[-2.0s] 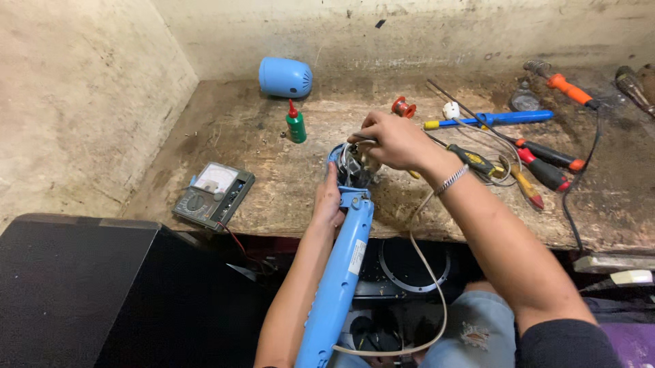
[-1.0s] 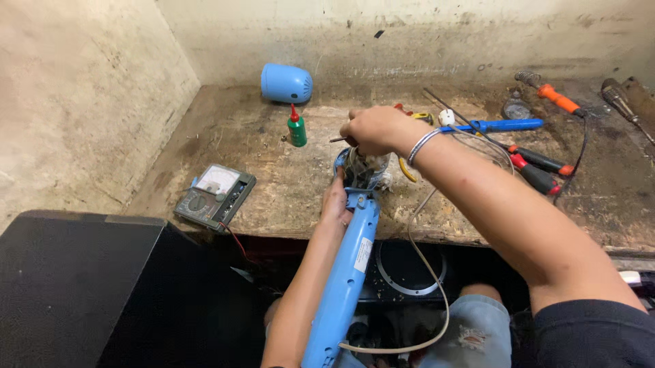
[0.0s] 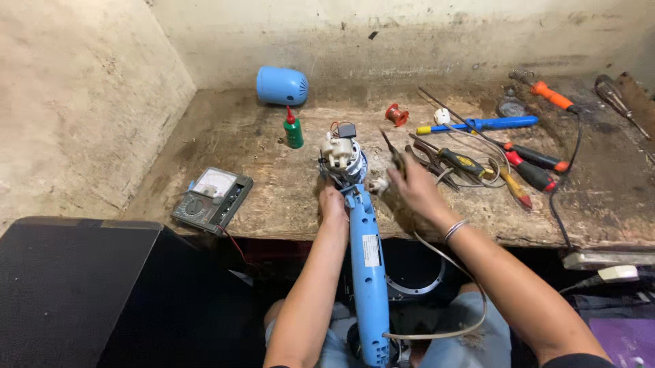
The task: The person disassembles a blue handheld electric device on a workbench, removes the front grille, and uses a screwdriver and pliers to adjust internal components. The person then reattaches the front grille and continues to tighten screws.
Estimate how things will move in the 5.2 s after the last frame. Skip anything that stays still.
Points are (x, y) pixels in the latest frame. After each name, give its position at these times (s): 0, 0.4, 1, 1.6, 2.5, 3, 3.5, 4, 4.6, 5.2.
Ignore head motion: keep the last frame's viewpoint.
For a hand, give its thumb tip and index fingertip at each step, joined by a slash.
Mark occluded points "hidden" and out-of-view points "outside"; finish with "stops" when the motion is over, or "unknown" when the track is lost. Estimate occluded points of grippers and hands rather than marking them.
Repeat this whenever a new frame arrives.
blue electric fan body with motor: (364, 237) (369, 239) (372, 238) (372, 238) (368, 243) (374, 244) (377, 244) (376, 239) (373, 230) (361, 236)
yellow and black screwdriver: (396, 156) (374, 131) (341, 134) (331, 147) hidden hidden hidden hidden (390, 147) (399, 159)
left hand: (336, 171)/(341, 173) (332, 168)/(332, 170) (345, 182)/(347, 170) (335, 182)/(331, 175) (330, 182)/(340, 177) (336, 184)/(342, 177) (340, 172)/(345, 168) (337, 169)/(336, 172) (344, 161)/(346, 162) (326, 167)/(317, 163)
right hand: (385, 178)/(392, 164) (374, 137)/(370, 120) (340, 144)/(339, 138) (341, 143)/(333, 140) (336, 153)/(328, 138) (343, 155)/(339, 148) (347, 171)/(343, 148) (358, 152)/(357, 140) (387, 157)/(396, 152) (400, 159)/(397, 158)

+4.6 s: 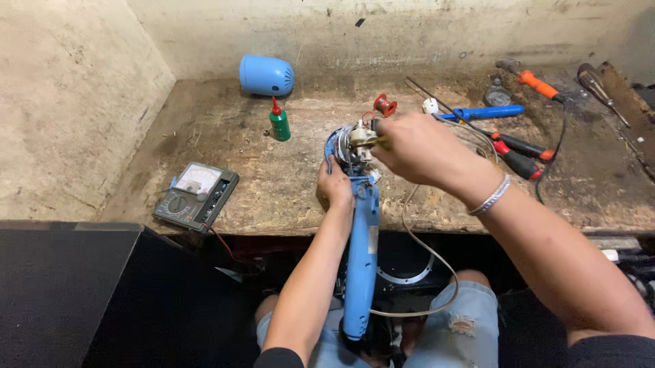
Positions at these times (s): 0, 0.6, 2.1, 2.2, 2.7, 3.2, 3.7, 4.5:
blue electric fan body with motor: (363, 223) (351, 229) (342, 233) (343, 232) (346, 230) (345, 230) (349, 235) (328, 239)
yellow and black screwdriver: (381, 139) (389, 150) (400, 158) (386, 155) (366, 150) (368, 152) (368, 154) (363, 135)
left hand: (333, 153)/(335, 154) (314, 160)/(305, 156) (324, 149)/(321, 138) (333, 157)/(325, 135) (335, 155)/(303, 133) (336, 154)/(308, 130) (357, 208)/(329, 186) (350, 203)/(332, 184)
right hand: (377, 149)/(386, 143) (390, 151)/(387, 150) (385, 174)/(391, 173) (367, 162)/(370, 162) (357, 157)/(359, 163) (354, 156)/(359, 161) (355, 160)/(361, 160) (343, 150)/(352, 125)

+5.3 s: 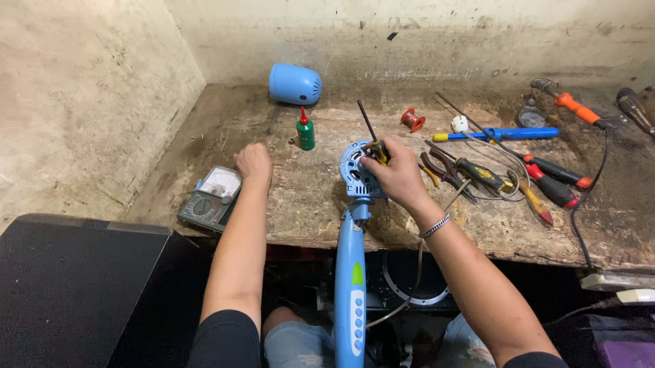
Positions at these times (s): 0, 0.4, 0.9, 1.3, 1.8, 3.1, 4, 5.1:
yellow and black screwdriver: (378, 146) (381, 147) (376, 149) (374, 151) (373, 153) (387, 152) (406, 155) (397, 147)
small metal screw: hidden (334, 108) (349, 104) (349, 112) (346, 106) (368, 117) (385, 109) hidden
left hand: (257, 150)/(261, 155) (328, 111)/(333, 108) (343, 102)/(351, 101) (354, 107)/(357, 104) (343, 102)/(350, 101) (363, 119)/(364, 115) (392, 185)/(369, 143) (394, 186)/(367, 143)
right hand: (362, 159)/(365, 147) (367, 158)/(366, 137) (366, 166)/(362, 145) (362, 165)/(359, 146) (360, 167)/(359, 146) (377, 150)/(371, 115) (400, 142)/(387, 107) (406, 142)/(392, 145)

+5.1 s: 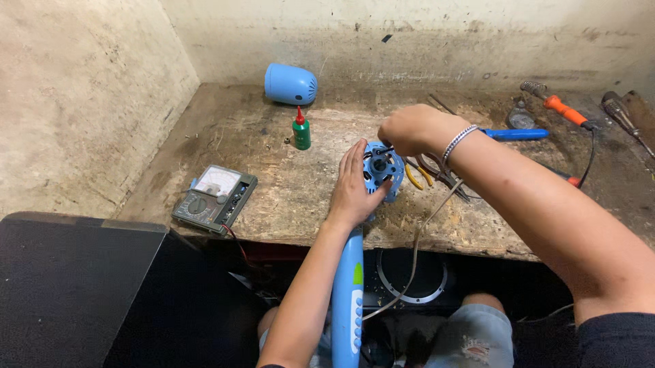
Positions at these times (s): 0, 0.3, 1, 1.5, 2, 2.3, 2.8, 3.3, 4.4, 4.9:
yellow and black screwdriver: (393, 147) (415, 105) (408, 113) (413, 114) (411, 113) (409, 112) (410, 109) (393, 112) (376, 129) (380, 128)
left hand: (391, 185)/(364, 143) (392, 187)/(363, 143) (390, 188)/(363, 143) (389, 187)/(360, 142) (389, 186)/(361, 142) (388, 186)/(359, 143) (385, 188)/(367, 149) (376, 172)/(367, 152) (391, 164)/(363, 139) (389, 165)/(363, 141)
right hand: (402, 141)/(388, 145) (386, 137)/(394, 142) (377, 139)/(382, 148) (380, 134)/(385, 144) (378, 136)/(383, 145) (379, 137)/(385, 146) (380, 134)/(387, 145) (365, 138)/(371, 148) (375, 131)/(374, 129) (380, 129)/(382, 118)

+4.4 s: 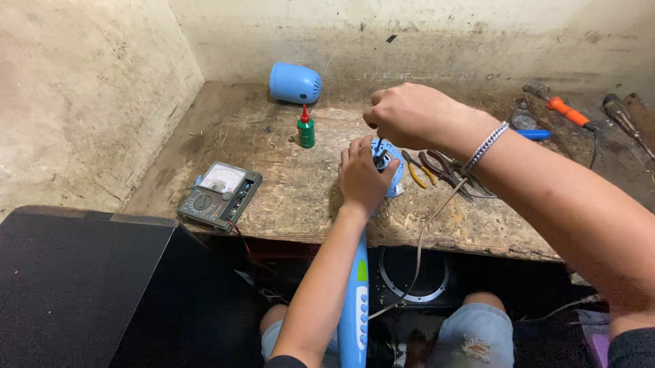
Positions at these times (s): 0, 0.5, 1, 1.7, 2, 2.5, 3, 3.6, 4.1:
right hand: (383, 130)/(382, 128) (388, 127)/(390, 116) (382, 126)/(394, 116) (373, 124)/(385, 99) (373, 122)/(385, 99) (379, 115)/(376, 110) (371, 125)/(382, 113) (374, 127)/(381, 109) (377, 122)/(385, 108)

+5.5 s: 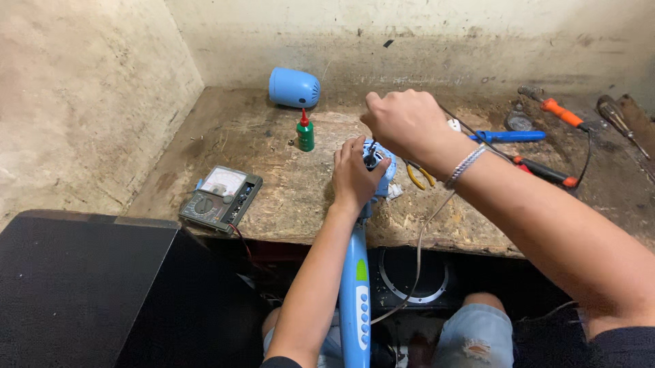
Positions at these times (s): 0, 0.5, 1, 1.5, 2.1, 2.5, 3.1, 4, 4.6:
yellow and black screwdriver: (378, 131) (377, 138) (372, 145) (378, 144) (378, 148) (378, 146) (378, 142) stops
right hand: (380, 120)/(383, 113) (379, 120)/(378, 113) (371, 133)/(366, 113) (373, 117)/(373, 111) (372, 118)/(373, 112) (367, 136)/(365, 118) (376, 124)/(369, 114) (379, 111)/(382, 111) (379, 108)/(380, 103)

